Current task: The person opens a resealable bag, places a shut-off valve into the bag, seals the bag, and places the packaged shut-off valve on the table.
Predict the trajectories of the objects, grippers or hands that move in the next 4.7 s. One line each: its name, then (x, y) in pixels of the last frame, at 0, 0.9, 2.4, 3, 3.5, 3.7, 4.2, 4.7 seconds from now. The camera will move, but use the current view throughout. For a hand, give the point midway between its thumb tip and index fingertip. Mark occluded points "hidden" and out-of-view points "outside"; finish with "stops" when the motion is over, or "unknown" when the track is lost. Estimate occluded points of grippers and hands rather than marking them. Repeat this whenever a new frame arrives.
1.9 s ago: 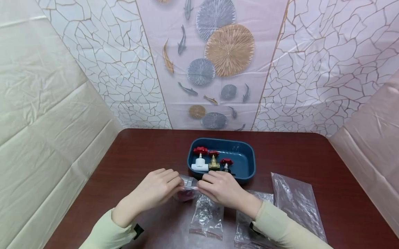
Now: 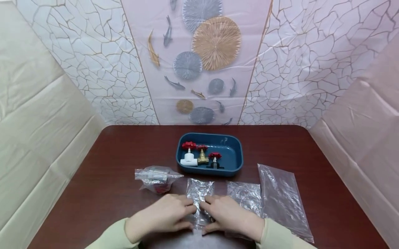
small clear resealable bag: (199, 201) (200, 202) (198, 180) (196, 183) (190, 184) (192, 185) (200, 190) (203, 193)
left hand: (196, 218) (196, 213) (199, 165) (195, 169) (189, 174) (189, 174) (197, 180) (201, 183)
right hand: (207, 217) (210, 213) (206, 194) (204, 198) (229, 165) (221, 162) (204, 156) (204, 160)

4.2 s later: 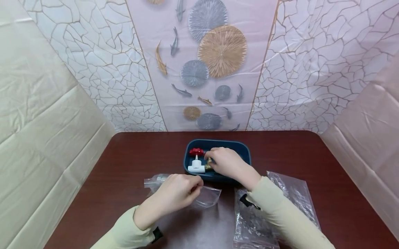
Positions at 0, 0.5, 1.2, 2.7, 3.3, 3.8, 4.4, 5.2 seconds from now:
small clear resealable bag: (207, 197) (210, 200) (210, 203) (210, 205) (208, 204) (207, 197) (207, 193) (198, 188)
brass valve with red handle: (209, 164) (207, 164) (207, 164) (210, 154) (212, 147) (222, 144) (218, 162) (208, 181)
left hand: (204, 187) (208, 190) (208, 193) (209, 193) (208, 193) (208, 187) (207, 183) (204, 175)
right hand: (211, 162) (212, 166) (212, 166) (211, 153) (213, 146) (223, 143) (221, 164) (212, 181)

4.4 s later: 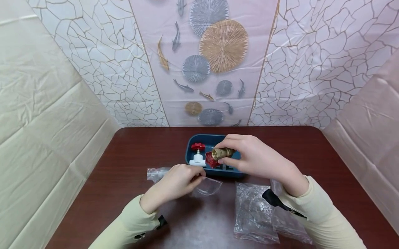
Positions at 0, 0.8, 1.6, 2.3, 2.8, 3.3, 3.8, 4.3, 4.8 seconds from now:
small clear resealable bag: (208, 187) (199, 181) (204, 186) (208, 197) (209, 197) (210, 195) stops
brass valve with red handle: (218, 156) (209, 174) (209, 183) (208, 195) (209, 195) stops
left hand: (208, 177) (206, 169) (211, 173) (216, 181) (215, 182) (203, 191) (204, 192) (204, 192) (204, 188)
right hand: (221, 158) (212, 175) (213, 184) (215, 194) (213, 191) (223, 192) (226, 196) (228, 194) (230, 189)

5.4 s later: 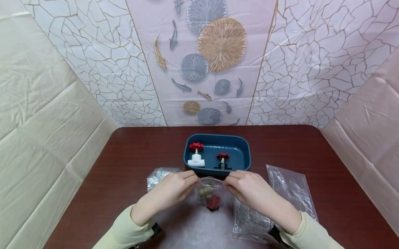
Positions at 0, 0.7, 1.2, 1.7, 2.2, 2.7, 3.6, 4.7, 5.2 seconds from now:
small clear resealable bag: (211, 194) (214, 200) (216, 203) (216, 201) (216, 201) (217, 200) (206, 201) (206, 200) (211, 201)
brass valve with red handle: (209, 196) (211, 200) (214, 203) (214, 203) (214, 202) (215, 202) (212, 206) hidden (213, 203)
left hand: (204, 184) (210, 192) (214, 195) (211, 190) (210, 186) (213, 185) (207, 192) stops
right hand: (229, 186) (236, 198) (239, 202) (236, 195) (236, 196) (237, 194) (212, 192) (212, 193) (219, 193)

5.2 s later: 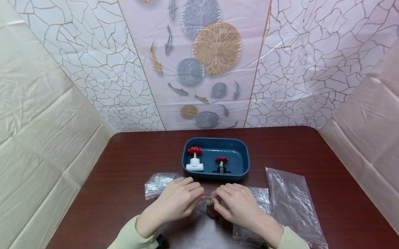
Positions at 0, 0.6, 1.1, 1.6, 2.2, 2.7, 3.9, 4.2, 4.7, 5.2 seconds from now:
small clear resealable bag: (209, 206) (213, 206) (213, 207) (215, 207) (209, 194) (203, 185) stops
brass valve with red handle: (211, 207) (213, 207) (213, 208) (214, 210) (209, 194) (203, 186) stops
medium clear resealable bag: (259, 205) (259, 205) (259, 205) (259, 205) (259, 205) (259, 205) (259, 205) (252, 210) stops
left hand: (207, 195) (204, 193) (204, 193) (211, 202) (205, 190) (200, 181) (245, 203) (245, 223) (245, 237) (247, 227)
right hand: (217, 197) (233, 199) (234, 200) (224, 205) (217, 193) (211, 185) (266, 196) (259, 222) (258, 237) (262, 231)

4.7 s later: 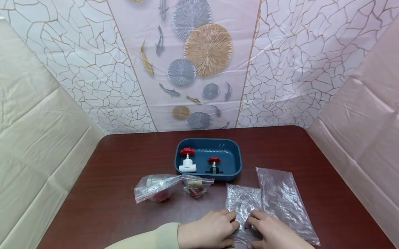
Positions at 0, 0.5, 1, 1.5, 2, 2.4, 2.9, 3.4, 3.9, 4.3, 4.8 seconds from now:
medium clear resealable bag: (244, 210) (245, 210) (247, 205) (241, 199) (237, 197) (231, 202) (227, 199) (231, 202) (232, 207) stops
left hand: (237, 236) (240, 226) (243, 208) (240, 198) (237, 196) (228, 185) (225, 185) (225, 190) (227, 193) stops
right hand: (250, 236) (254, 229) (256, 210) (245, 208) (243, 207) (237, 217) (235, 215) (232, 178) (214, 166) (209, 166) (207, 170)

